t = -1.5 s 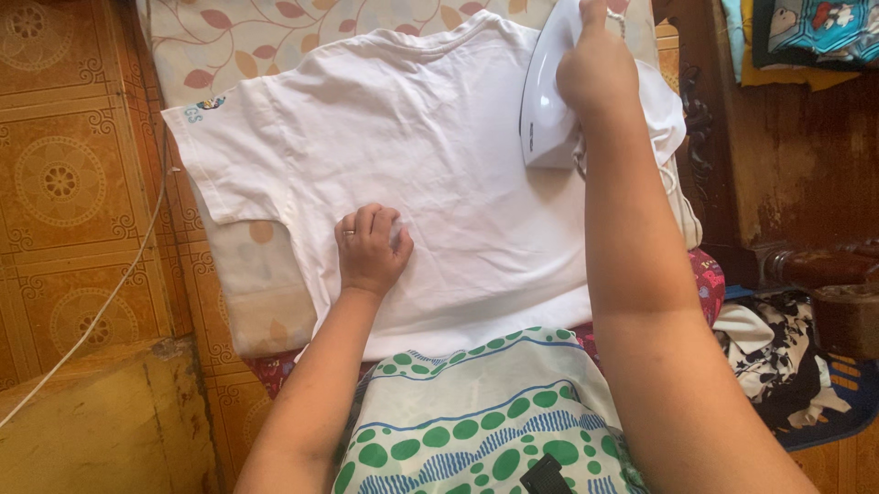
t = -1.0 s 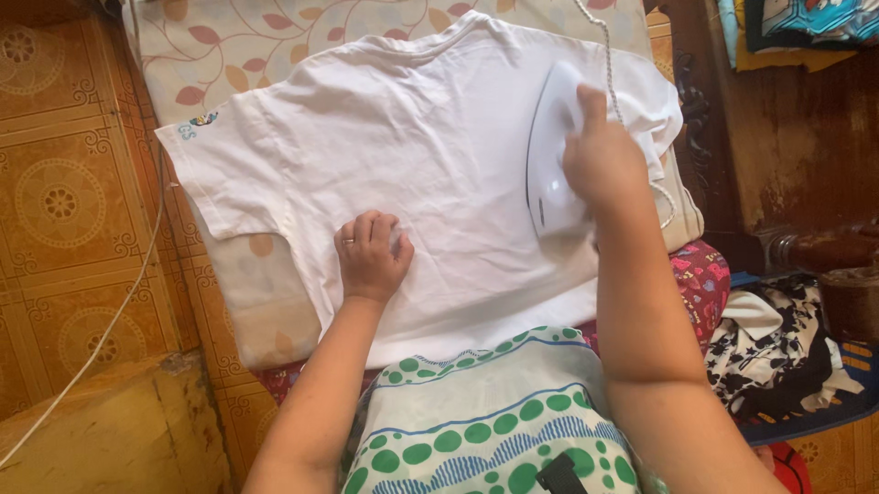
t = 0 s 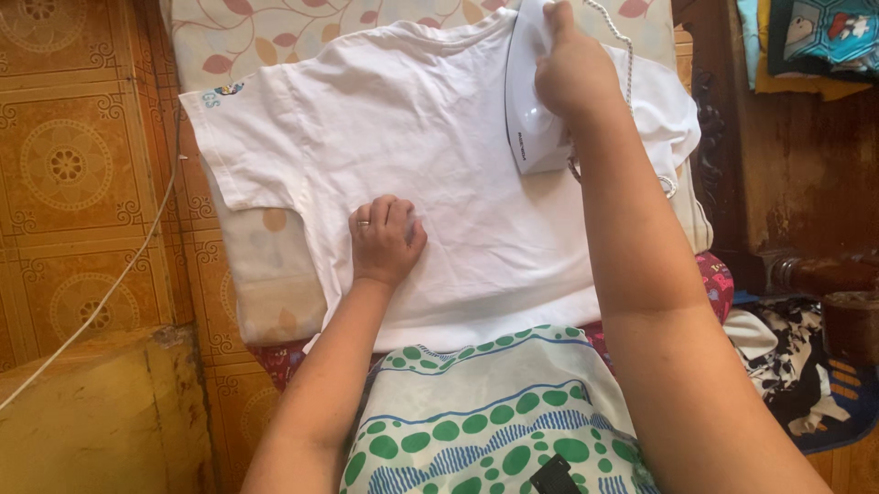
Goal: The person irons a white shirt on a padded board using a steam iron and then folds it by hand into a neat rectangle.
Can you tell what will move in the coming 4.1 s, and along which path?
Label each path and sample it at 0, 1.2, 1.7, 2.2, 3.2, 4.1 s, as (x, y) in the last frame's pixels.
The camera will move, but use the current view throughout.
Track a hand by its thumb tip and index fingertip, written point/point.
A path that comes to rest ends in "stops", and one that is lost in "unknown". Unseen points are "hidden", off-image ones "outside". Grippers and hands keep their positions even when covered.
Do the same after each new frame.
white steam iron: (541, 91) (496, 198) (506, 102) (518, 142) (591, 105) (469, 187)
right hand: (545, 58)/(554, 5) (499, 201)/(483, 160) (506, 79)/(507, 36) (519, 130)/(517, 85) (604, 83)/(622, 34) (469, 187)/(451, 147)

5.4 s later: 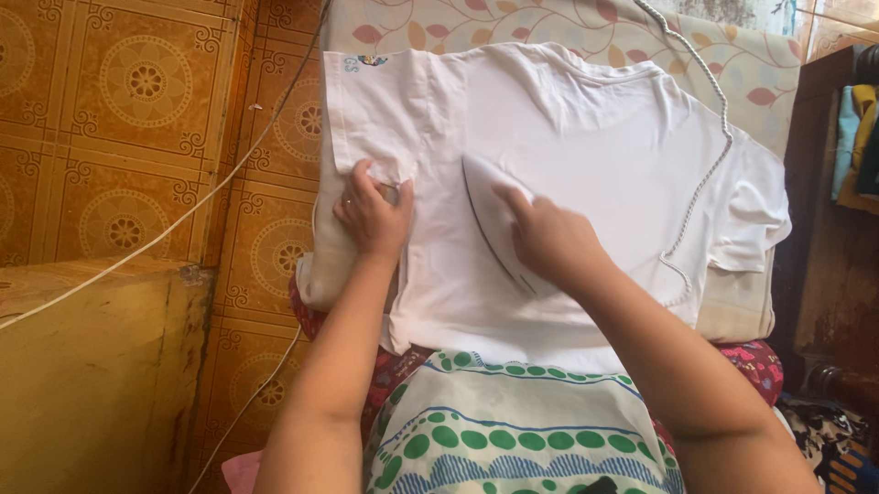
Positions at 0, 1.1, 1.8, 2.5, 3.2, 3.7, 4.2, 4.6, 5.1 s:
white steam iron: (511, 224) (508, 269) (595, 155) (496, 232) (413, 127) (395, 109) (438, 191) (414, 182) (392, 122)
left hand: (409, 186)/(370, 161) (401, 186)/(383, 170) (406, 191)/(390, 176) (367, 139)/(349, 143) (357, 164)/(337, 154) (345, 168)/(331, 152) (334, 178)/(316, 157) (338, 173)/(315, 153) (352, 167)/(328, 151)
right hand: (517, 228)/(499, 191) (524, 286)/(492, 253) (605, 146)/(605, 96) (510, 234)/(481, 191) (424, 106)/(388, 65) (398, 82)/(363, 47) (453, 189)/(404, 165) (412, 173)/(374, 155) (402, 102)/(359, 67)

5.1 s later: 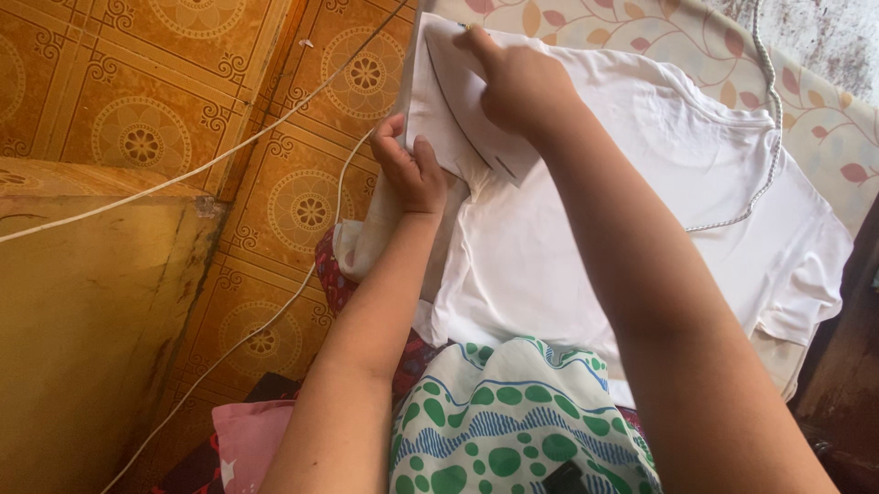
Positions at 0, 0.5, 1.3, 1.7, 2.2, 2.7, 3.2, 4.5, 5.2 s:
white steam iron: (481, 104) (530, 192) (562, 188) (550, 190) (662, 307) (655, 209) (691, 191) (655, 137) (694, 166)
left hand: (419, 140)/(400, 117) (433, 133)/(421, 124) (451, 138)/(444, 130) (452, 138)/(449, 138) (480, 159)/(479, 143) (548, 204)/(549, 187) (543, 199)/(544, 183) stops
right hand: (498, 86)/(464, 38) (545, 186)/(512, 151) (583, 188)/(573, 148) (564, 186)/(562, 136) (682, 326)/(685, 284) (677, 211)/(672, 163) (717, 200)/(722, 146) (687, 126)/(665, 78) (726, 162)/(704, 120)

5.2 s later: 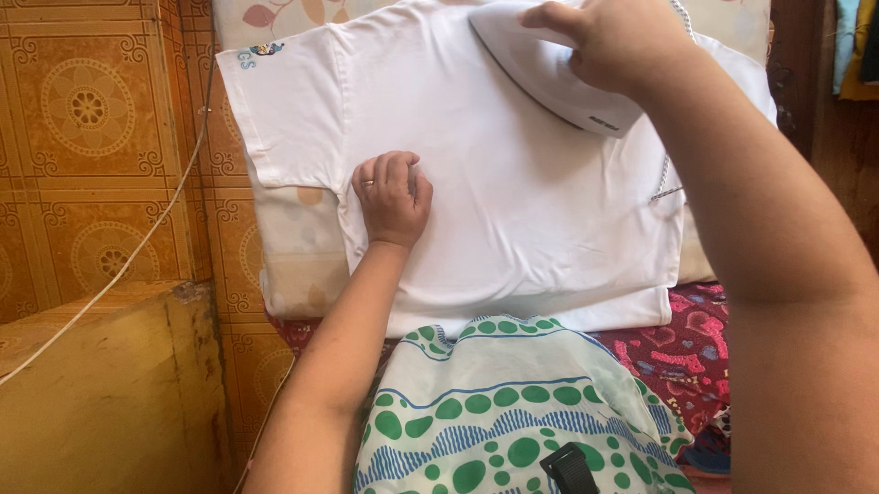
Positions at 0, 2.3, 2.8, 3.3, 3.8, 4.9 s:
white steam iron: (556, 69) outside outside stops
white T-shirt: (508, 165) (508, 165) (509, 173) (505, 179) (499, 87) (551, 9)
left hand: (418, 175)/(415, 162) (417, 174)/(410, 156) (346, 199)/(309, 189) (347, 163)/(364, 150) (321, 66)/(262, 32) (220, 127)/(203, 44)
right hand: (582, 50)/(534, 19) (675, 31)/(656, 6) (660, 214)/(700, 186) (659, 178)/(676, 128) (733, 55)/outside outside

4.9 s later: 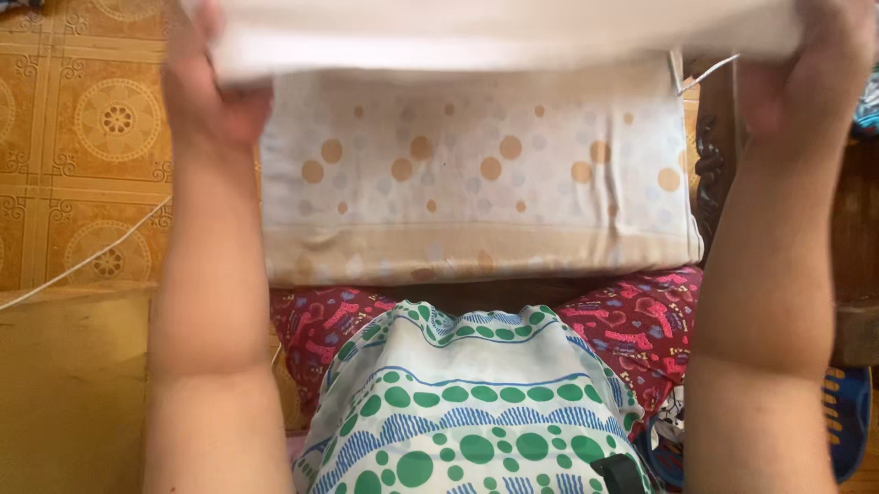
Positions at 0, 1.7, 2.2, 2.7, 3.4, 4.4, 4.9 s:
white steam iron: (637, 37) (637, 37) (635, 43) (633, 50) hidden (557, 194) (552, 155)
white T-shirt: (494, 27) (453, 106) stops
left hand: (237, 55)/outside (445, 189)/(433, 162) (442, 184)/(433, 172) (437, 181)/(426, 178) (434, 180)/(425, 174) (436, 185)/(424, 150) (441, 186)/(430, 151)

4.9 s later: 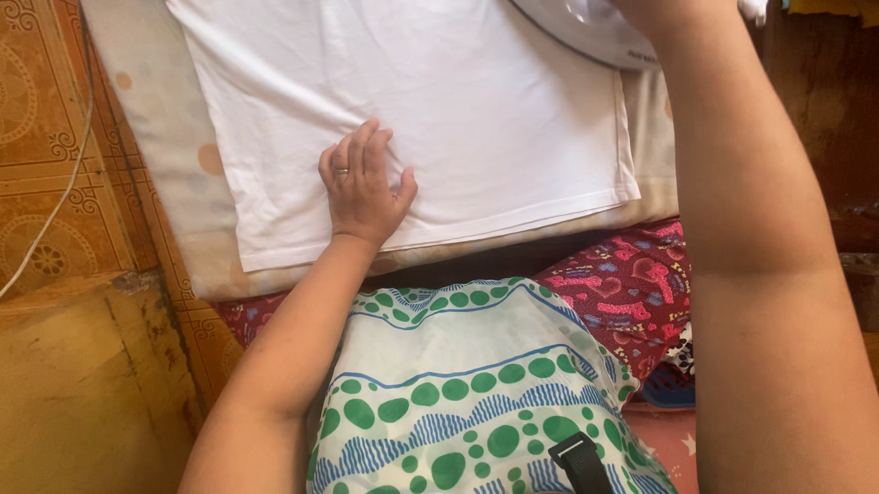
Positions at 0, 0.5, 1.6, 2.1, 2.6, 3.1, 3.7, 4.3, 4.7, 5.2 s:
white steam iron: (538, 122) (529, 70) (428, 117) (388, 83) (313, 48) (312, 28) (305, 70) (315, 109) (320, 133) (334, 172)
left hand: (407, 173)/(386, 134) (407, 173)/(385, 136) (272, 192)/(237, 181) (267, 196)/(241, 189) (270, 192)/(250, 186) (275, 192)/(255, 185) (272, 193)/(252, 187) (272, 197)/(252, 190) (272, 203)/(249, 195) (274, 245)/(249, 241)

